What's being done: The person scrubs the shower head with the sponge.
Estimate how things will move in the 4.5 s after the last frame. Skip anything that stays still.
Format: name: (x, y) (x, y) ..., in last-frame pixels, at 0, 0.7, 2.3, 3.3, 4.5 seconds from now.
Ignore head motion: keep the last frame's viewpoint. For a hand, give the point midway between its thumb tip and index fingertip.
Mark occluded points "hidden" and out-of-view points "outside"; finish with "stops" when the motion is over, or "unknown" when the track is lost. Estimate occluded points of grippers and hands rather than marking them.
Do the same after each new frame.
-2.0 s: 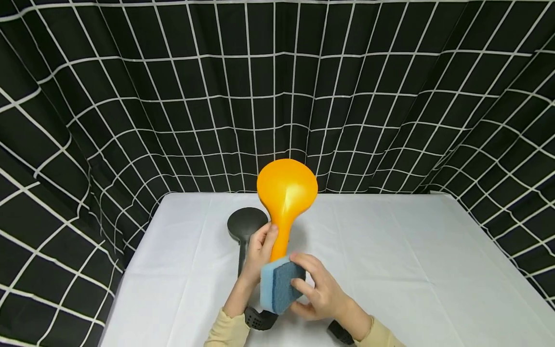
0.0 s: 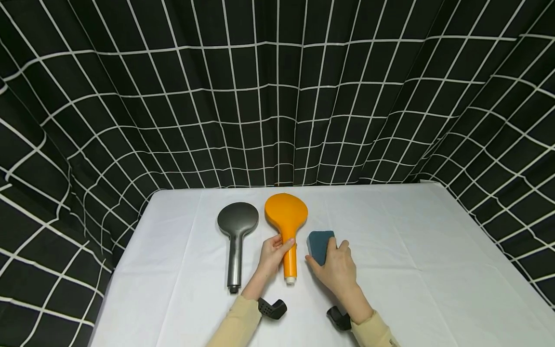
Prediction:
orange shower head: (288, 229) (289, 232) (292, 275) stops
gray shower head: (237, 237) (237, 237) (241, 229) (282, 205) (284, 206)
blue sponge: (321, 246) (321, 246) (316, 233) hidden hidden
left hand: (297, 237) (297, 241) (251, 240) (278, 247) (279, 248)
right hand: (324, 252) (324, 253) (321, 239) unknown

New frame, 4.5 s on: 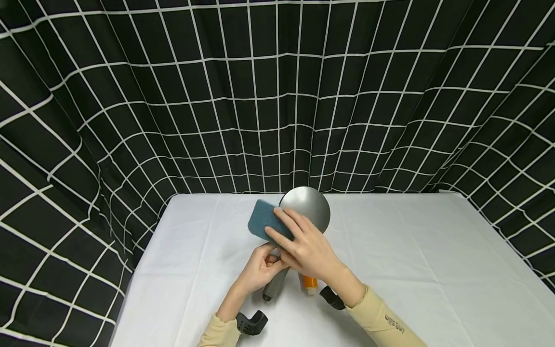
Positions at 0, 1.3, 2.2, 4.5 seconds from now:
gray shower head: (302, 212) (296, 214) (291, 230) (290, 197)
blue sponge: hidden (274, 236) (311, 195) (288, 227)

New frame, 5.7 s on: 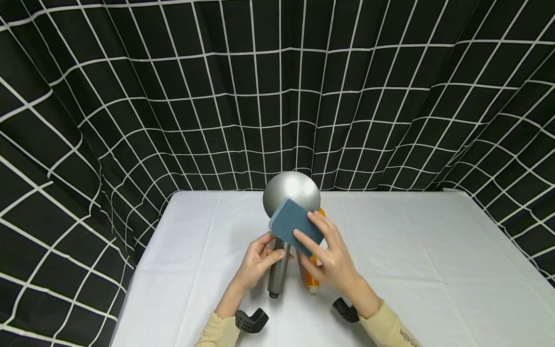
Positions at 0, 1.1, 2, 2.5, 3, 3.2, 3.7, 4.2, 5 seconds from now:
gray shower head: (288, 196) (289, 193) (288, 229) (289, 230) (285, 250) (287, 230) (285, 231) (295, 232) (287, 227)
blue sponge: (296, 227) hidden (322, 192) (318, 196) (296, 224) (311, 203) (311, 211) (336, 192) (332, 206)
left hand: (292, 242) (289, 244) (292, 248) (294, 251) (293, 250) (292, 250) (292, 251) (299, 252) (294, 249)

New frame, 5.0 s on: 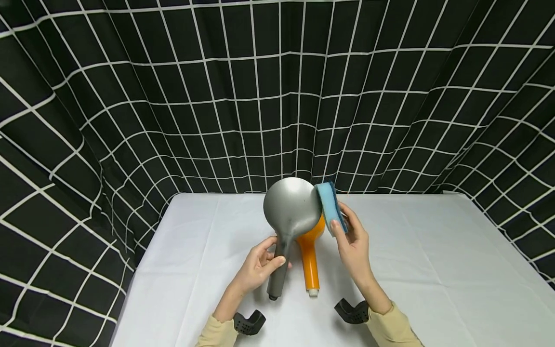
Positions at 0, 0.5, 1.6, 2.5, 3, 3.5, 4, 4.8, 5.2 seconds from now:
gray shower head: (286, 229) (299, 238) (292, 236) (290, 235) (290, 234) (281, 239) (287, 238) stops
blue sponge: (331, 208) (334, 198) (332, 203) (327, 203) (324, 203) (295, 221) (315, 207) (319, 205) (305, 213)
left hand: (293, 251) (295, 260) (286, 250) (284, 247) (282, 246) (279, 245) (283, 246) (285, 247) (287, 247)
right hand: (342, 210) (345, 200) (338, 206) (330, 207) (325, 212) (297, 233) (312, 219) (317, 216) (308, 225)

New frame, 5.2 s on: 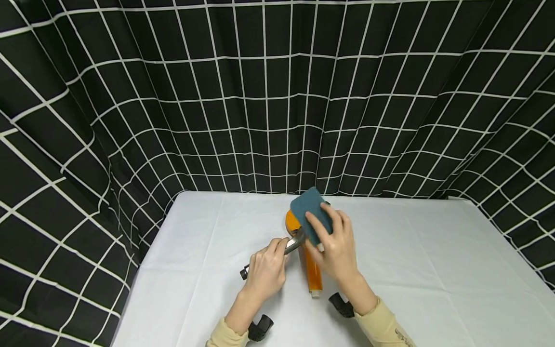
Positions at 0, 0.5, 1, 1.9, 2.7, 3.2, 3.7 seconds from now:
gray shower head: (294, 242) (292, 243) (285, 227) (295, 244) (299, 243) (297, 238) (295, 238)
blue sponge: (311, 214) (306, 222) (328, 219) (306, 216) (310, 206) (316, 218) (316, 221)
left hand: (292, 248) (293, 247) (290, 239) (305, 251) (303, 253) (300, 250) (299, 248)
right hand: (314, 225) (310, 233) (332, 227) (311, 224) (316, 212) (322, 223) (323, 226)

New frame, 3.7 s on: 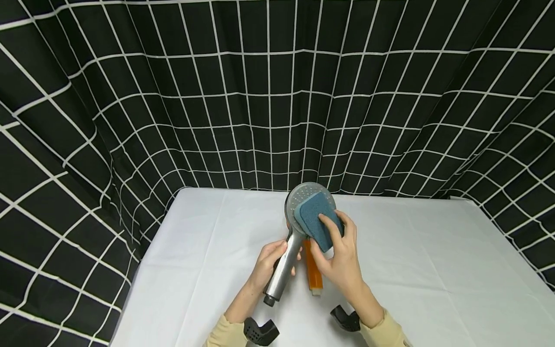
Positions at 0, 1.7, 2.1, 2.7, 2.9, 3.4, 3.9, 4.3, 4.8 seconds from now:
gray shower head: (297, 236) (287, 224) (286, 224) (285, 223) (279, 224) (284, 219) (282, 223) (277, 225) (280, 222)
blue sponge: (318, 220) (277, 284) (283, 270) (287, 261) (283, 297) (293, 252) (294, 258) (296, 266) (299, 254)
left hand: (300, 247) (288, 237) unknown
right hand: (325, 224) (285, 290) (291, 281) (293, 274) (292, 304) (298, 266) (300, 271) (302, 278) (304, 267)

